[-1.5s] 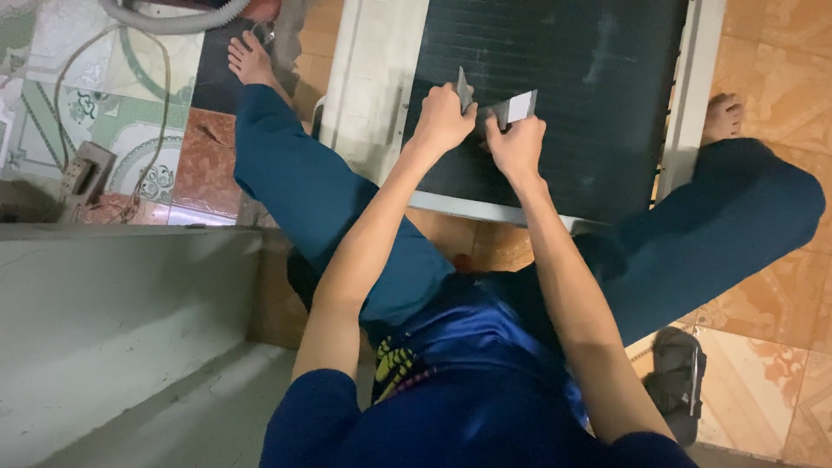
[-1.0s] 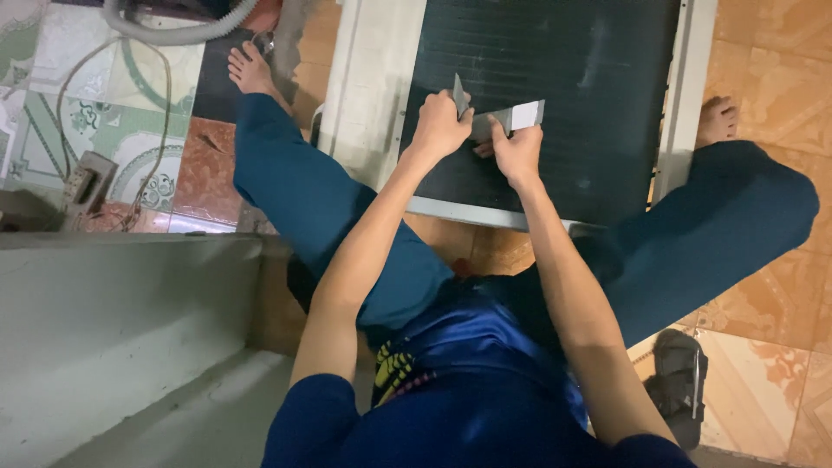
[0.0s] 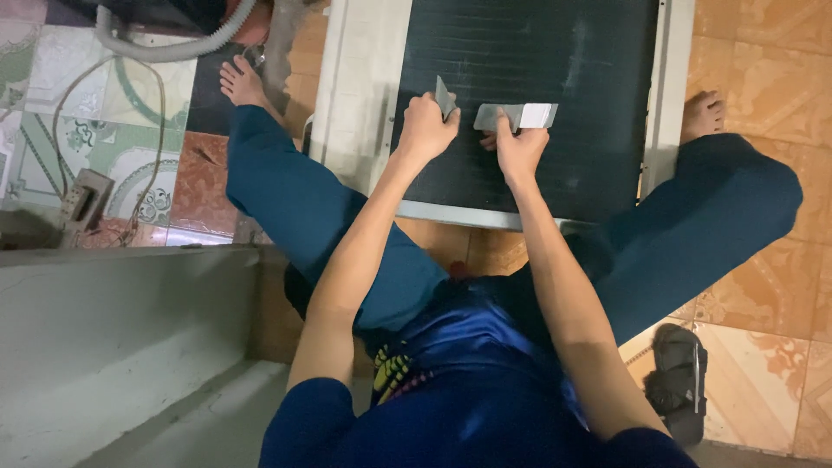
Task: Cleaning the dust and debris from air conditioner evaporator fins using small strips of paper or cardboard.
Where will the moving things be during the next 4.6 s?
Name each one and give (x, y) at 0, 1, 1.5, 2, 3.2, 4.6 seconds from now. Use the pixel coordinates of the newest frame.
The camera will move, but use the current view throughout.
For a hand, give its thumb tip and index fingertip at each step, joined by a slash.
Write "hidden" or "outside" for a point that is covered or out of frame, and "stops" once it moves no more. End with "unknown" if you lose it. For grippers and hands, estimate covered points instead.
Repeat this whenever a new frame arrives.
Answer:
pale grey-green card strip: (445, 96) (449, 97) (447, 103) (448, 97) (442, 88) (442, 76)
grey card strip with white label: (516, 117) (514, 116) (511, 117) (510, 117) (515, 118) (528, 101)
left hand: (455, 108)/(446, 103) (455, 85)/(468, 60) (450, 98)/(470, 70) (449, 102)/(467, 75) (453, 88)/(439, 93) (454, 60)/(467, 46)
right hand: (496, 113)/(495, 129) (496, 112)/(496, 127) (494, 112)/(498, 122) (492, 112)/(493, 128) (497, 112)/(502, 118) (501, 101)/(507, 109)

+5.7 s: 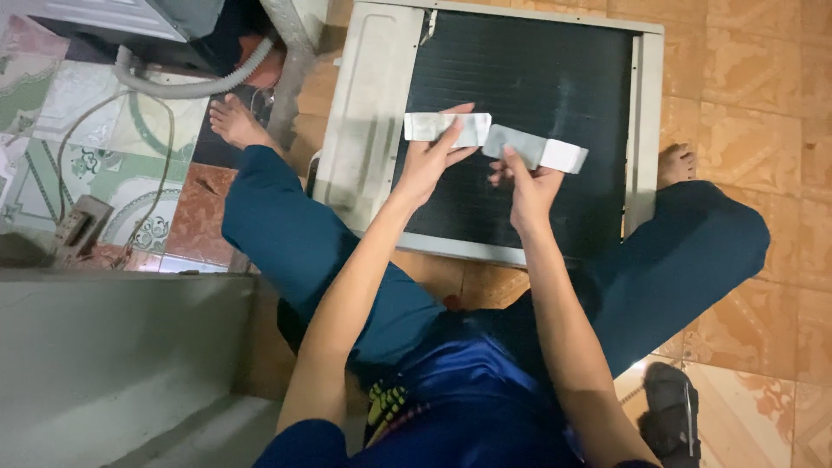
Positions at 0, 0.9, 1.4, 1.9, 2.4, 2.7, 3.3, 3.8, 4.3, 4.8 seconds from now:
pale grey-green card strip: (447, 127) (452, 125) (458, 125) (458, 143) (475, 132) (474, 127) (477, 124) (490, 126) (493, 144) (477, 146)
grey card strip with white label: (534, 149) (539, 151) (524, 156) (556, 156) (555, 161) (554, 160) (553, 161) (552, 162) (545, 162) (535, 166)
left hand: (460, 120)/(470, 104) (459, 113)/(473, 105) (464, 111)/(486, 102) (468, 135)/(469, 141) (482, 120)/(482, 129) (482, 126)/(486, 125) (485, 126)/(488, 125) (492, 134)/(488, 136) (493, 157)/(486, 159) (485, 149)/(484, 157)
right hand: (510, 144)/(516, 151) (506, 146)/(514, 147) (489, 152)/(498, 154) (539, 155)/(540, 160) (541, 157)/(531, 166) (539, 157)/(530, 162) (539, 160)/(531, 162) (538, 161)/(534, 162) (530, 164)/(526, 166) (513, 166)/(518, 186)

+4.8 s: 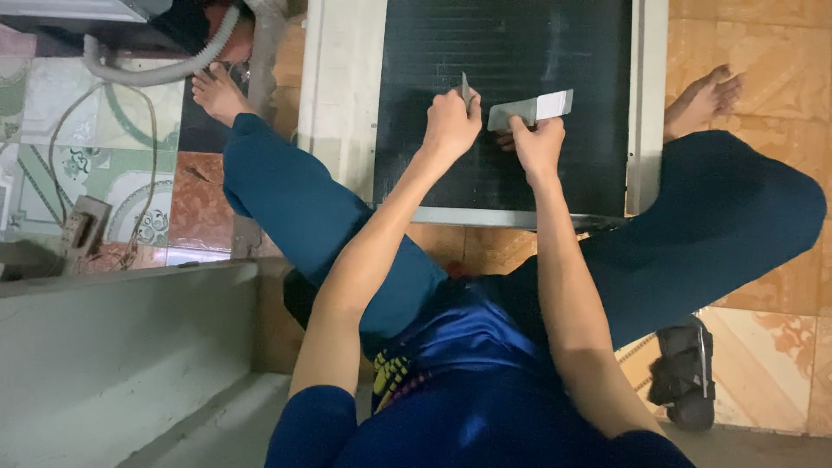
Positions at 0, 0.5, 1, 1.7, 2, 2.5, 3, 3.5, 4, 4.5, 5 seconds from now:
pale grey-green card strip: (465, 92) (462, 88) (466, 89) (462, 79) (464, 81) (465, 81) (466, 82) (470, 81) (484, 90) (486, 115) (482, 144)
left hand: (474, 95)/(474, 104) (472, 95)/(473, 94) (474, 98)/(475, 98) (473, 81)/(474, 77) (473, 87)/(475, 86) (474, 89)/(476, 88) (475, 87)/(476, 86) (479, 89)/(478, 89) (483, 98)/(478, 107) (481, 126)/(478, 133) (479, 151)/(477, 155)
right hand: (506, 112)/(513, 134) (511, 121)/(513, 121) (510, 124)/(513, 117) (512, 120)/(515, 116) (511, 120)/(513, 118) (510, 119)/(511, 116) (510, 121)/(515, 111) (510, 121)/(509, 122) (506, 112)/(515, 131) (505, 117)/(512, 127) (516, 105)/(514, 117)

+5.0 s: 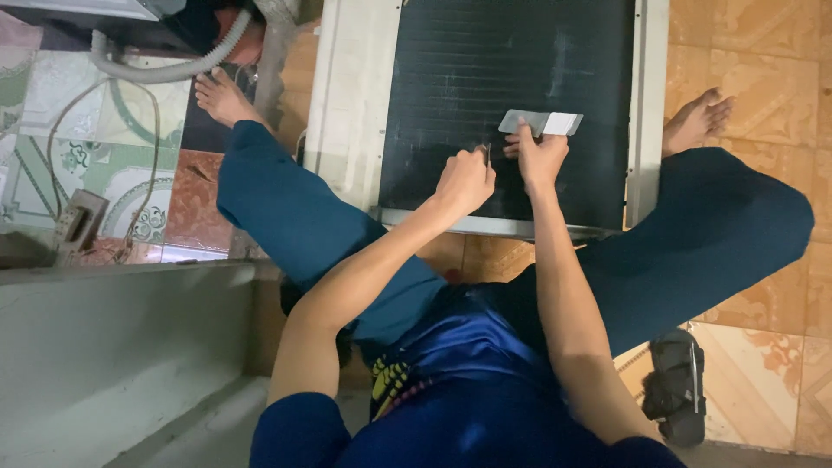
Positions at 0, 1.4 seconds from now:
pale grey-green card strip: (489, 156) (462, 99)
left hand: (486, 163)/(483, 167) (468, 90)/(494, 76)
right hand: (522, 120)/(520, 133) (496, 133)/(503, 120)

